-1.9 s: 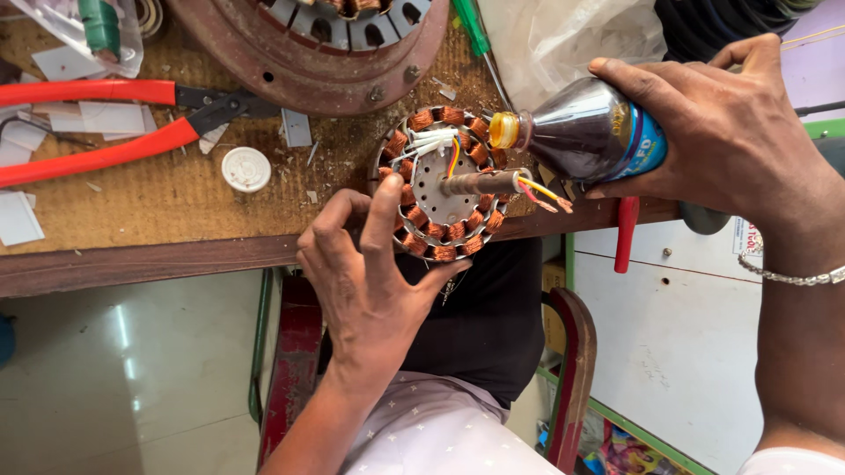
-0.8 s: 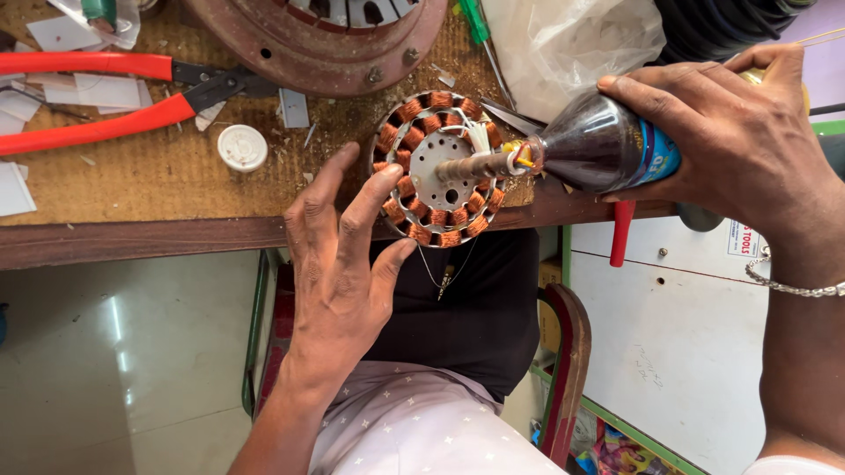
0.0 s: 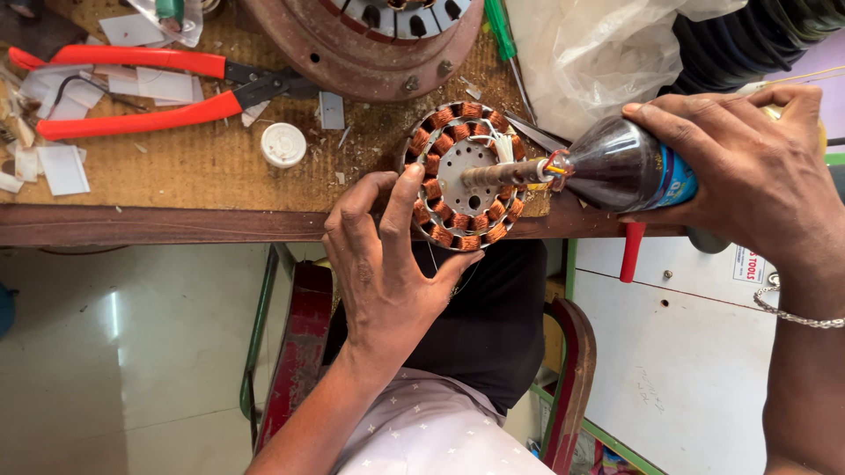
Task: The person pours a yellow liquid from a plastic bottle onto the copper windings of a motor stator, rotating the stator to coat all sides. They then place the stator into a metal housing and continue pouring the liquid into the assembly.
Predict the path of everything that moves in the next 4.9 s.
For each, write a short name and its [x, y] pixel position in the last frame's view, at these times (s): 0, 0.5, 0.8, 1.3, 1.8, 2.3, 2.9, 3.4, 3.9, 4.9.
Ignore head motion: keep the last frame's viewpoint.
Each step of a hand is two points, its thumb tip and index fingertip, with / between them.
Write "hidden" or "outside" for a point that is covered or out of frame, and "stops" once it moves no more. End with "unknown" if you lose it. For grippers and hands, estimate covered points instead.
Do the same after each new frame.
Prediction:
plastic bottle with blue label: [652, 165] [651, 161] [637, 176] [634, 199] [637, 200] [635, 202] [717, 294] [804, 375] [738, 296] [645, 177]
left hand: [479, 261]/[412, 175] [474, 260]/[405, 179] [472, 254]/[394, 183] [475, 257]/[400, 189] [477, 264]/[409, 183] [475, 269]/[408, 181] [642, 401]/[619, 240] [706, 390]/[732, 296] [618, 367]/[603, 290] [481, 257]/[401, 177]
right hand: [631, 228]/[634, 110] [623, 210]/[635, 108] [614, 215]/[617, 123] [618, 247]/[599, 152] [628, 252]/[611, 151] [628, 255]/[611, 153] [776, 366]/[685, 224] outside [645, 332]/[802, 245] [611, 206]/[650, 149]

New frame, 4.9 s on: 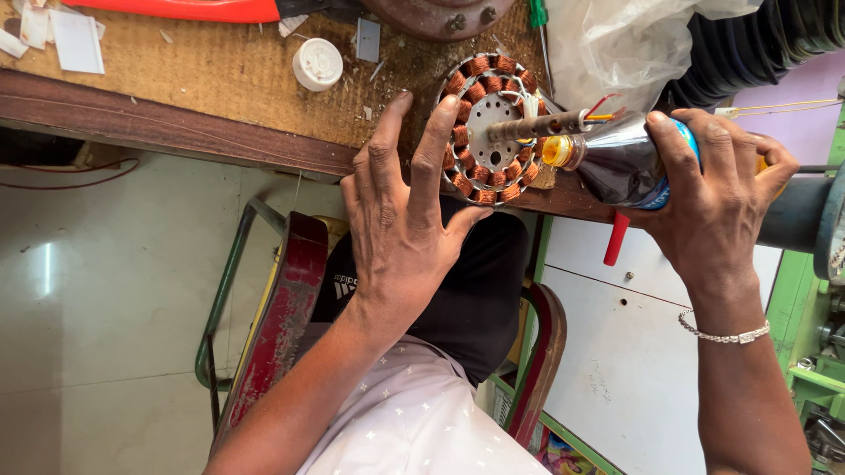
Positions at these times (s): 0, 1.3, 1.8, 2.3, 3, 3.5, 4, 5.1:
plastic bottle with blue label: [650, 161] [652, 160] [648, 168] [650, 166] [663, 153] [659, 142] [664, 143] [671, 139]
left hand: [492, 216]/[444, 111] [492, 226]/[460, 125] [478, 219]/[441, 107] [478, 219]/[430, 109] [461, 207]/[428, 97] [445, 168]/[409, 90] [496, 225]/[428, 107] [455, 187]/[413, 92]
right hand: [612, 187]/[661, 132] [610, 206]/[659, 120] [604, 203]/[657, 127] [610, 210]/[659, 121] [608, 200]/[668, 106] [622, 177]/[668, 102] [632, 181]/[670, 94] [624, 179]/[678, 82]

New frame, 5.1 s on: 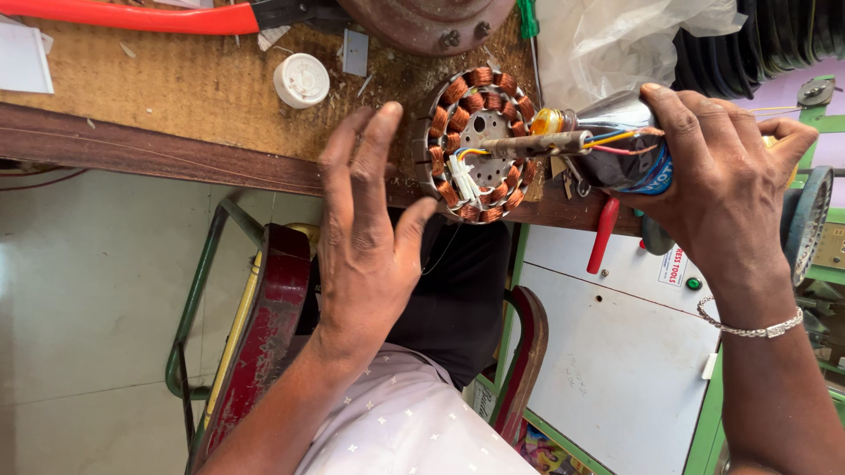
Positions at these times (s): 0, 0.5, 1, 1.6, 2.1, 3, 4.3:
plastic bottle with blue label: [650, 148] [641, 168] [646, 166] [634, 182] [626, 183] [627, 191] [620, 202]
left hand: [437, 203]/[391, 113] [504, 258]/[432, 136] [477, 236]/[416, 129] [471, 234]/[399, 124] [473, 234]/[398, 125] [463, 223]/[405, 120] [492, 253]/[425, 144]
right hand: [604, 186]/[655, 92] [597, 220]/[640, 118] [603, 214]/[648, 112] [591, 216]/[638, 133] [585, 217]/[634, 137] [586, 219]/[631, 148] [576, 228]/[624, 151]

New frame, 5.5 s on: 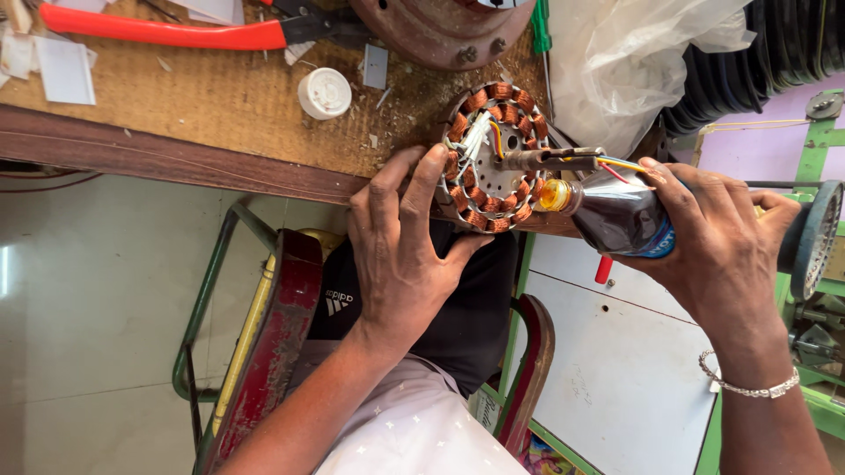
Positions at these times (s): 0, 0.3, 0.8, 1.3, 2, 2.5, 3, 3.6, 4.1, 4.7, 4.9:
plastic bottle with blue label: [647, 215] [646, 212] [640, 212] [659, 188] [672, 170] [650, 207] [656, 214] [661, 202] [663, 208] [663, 201] [663, 200]
copper-wound motor stator with shaft: [494, 158] [492, 157] [487, 157] [490, 161] [495, 162] [500, 164] [516, 170] [510, 170] [503, 166] stops
left hand: [494, 242]/[438, 153] [491, 241]/[435, 153] [490, 241]/[434, 152] [493, 244]/[436, 155] [492, 247]/[436, 151] [487, 247]/[431, 149] [443, 213]/[406, 137] [503, 254]/[448, 159] [472, 231]/[445, 150] [495, 251]/[454, 167] [488, 249]/[456, 169]
right hand: [602, 246]/[646, 160] [611, 245]/[653, 167] [606, 248]/[643, 163] [614, 235]/[654, 128] [627, 229]/[666, 115] [612, 250]/[646, 151] [610, 257]/[659, 160] [621, 238]/[658, 148] [623, 252]/[657, 154] [636, 256]/[655, 146] [636, 256]/[654, 145]

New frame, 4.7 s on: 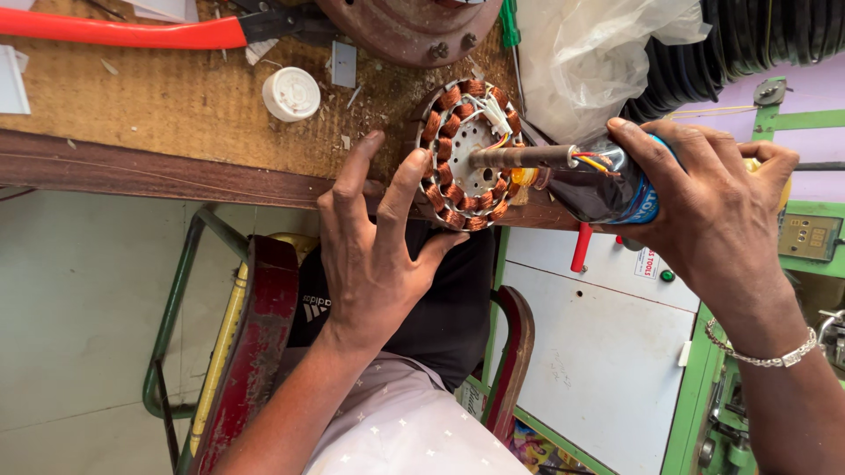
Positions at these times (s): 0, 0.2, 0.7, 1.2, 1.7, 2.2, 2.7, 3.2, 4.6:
plastic bottle with blue label: [629, 181] [629, 180] [630, 180] [635, 173] [638, 169] [620, 197] [628, 180] [622, 183] [625, 172]
left hand: [466, 242]/[417, 157] [459, 241]/[419, 159] [436, 217]/[413, 151] [469, 242]/[413, 152] [447, 222]/[411, 153] [478, 257]/[411, 149] [467, 245]/[413, 157] [444, 225]/[414, 158] [448, 227]/[410, 151]
right hand: [605, 238]/[618, 125] [605, 237]/[617, 125] [601, 233]/[621, 121] [594, 223]/[625, 113] [596, 224]/[628, 108] [586, 238]/[616, 143] [585, 221]/[624, 121] [584, 219]/[617, 126] [583, 226]/[616, 112]

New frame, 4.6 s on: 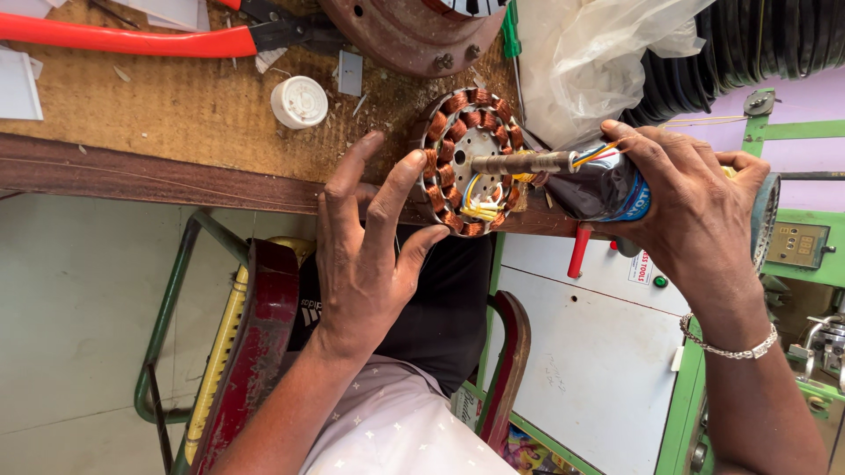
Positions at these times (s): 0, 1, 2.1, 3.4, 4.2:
left hand: [449, 236]/[414, 162] [454, 232]/[418, 156] [458, 250]/[424, 169] [455, 236]/[430, 174] [445, 225]/[432, 188]

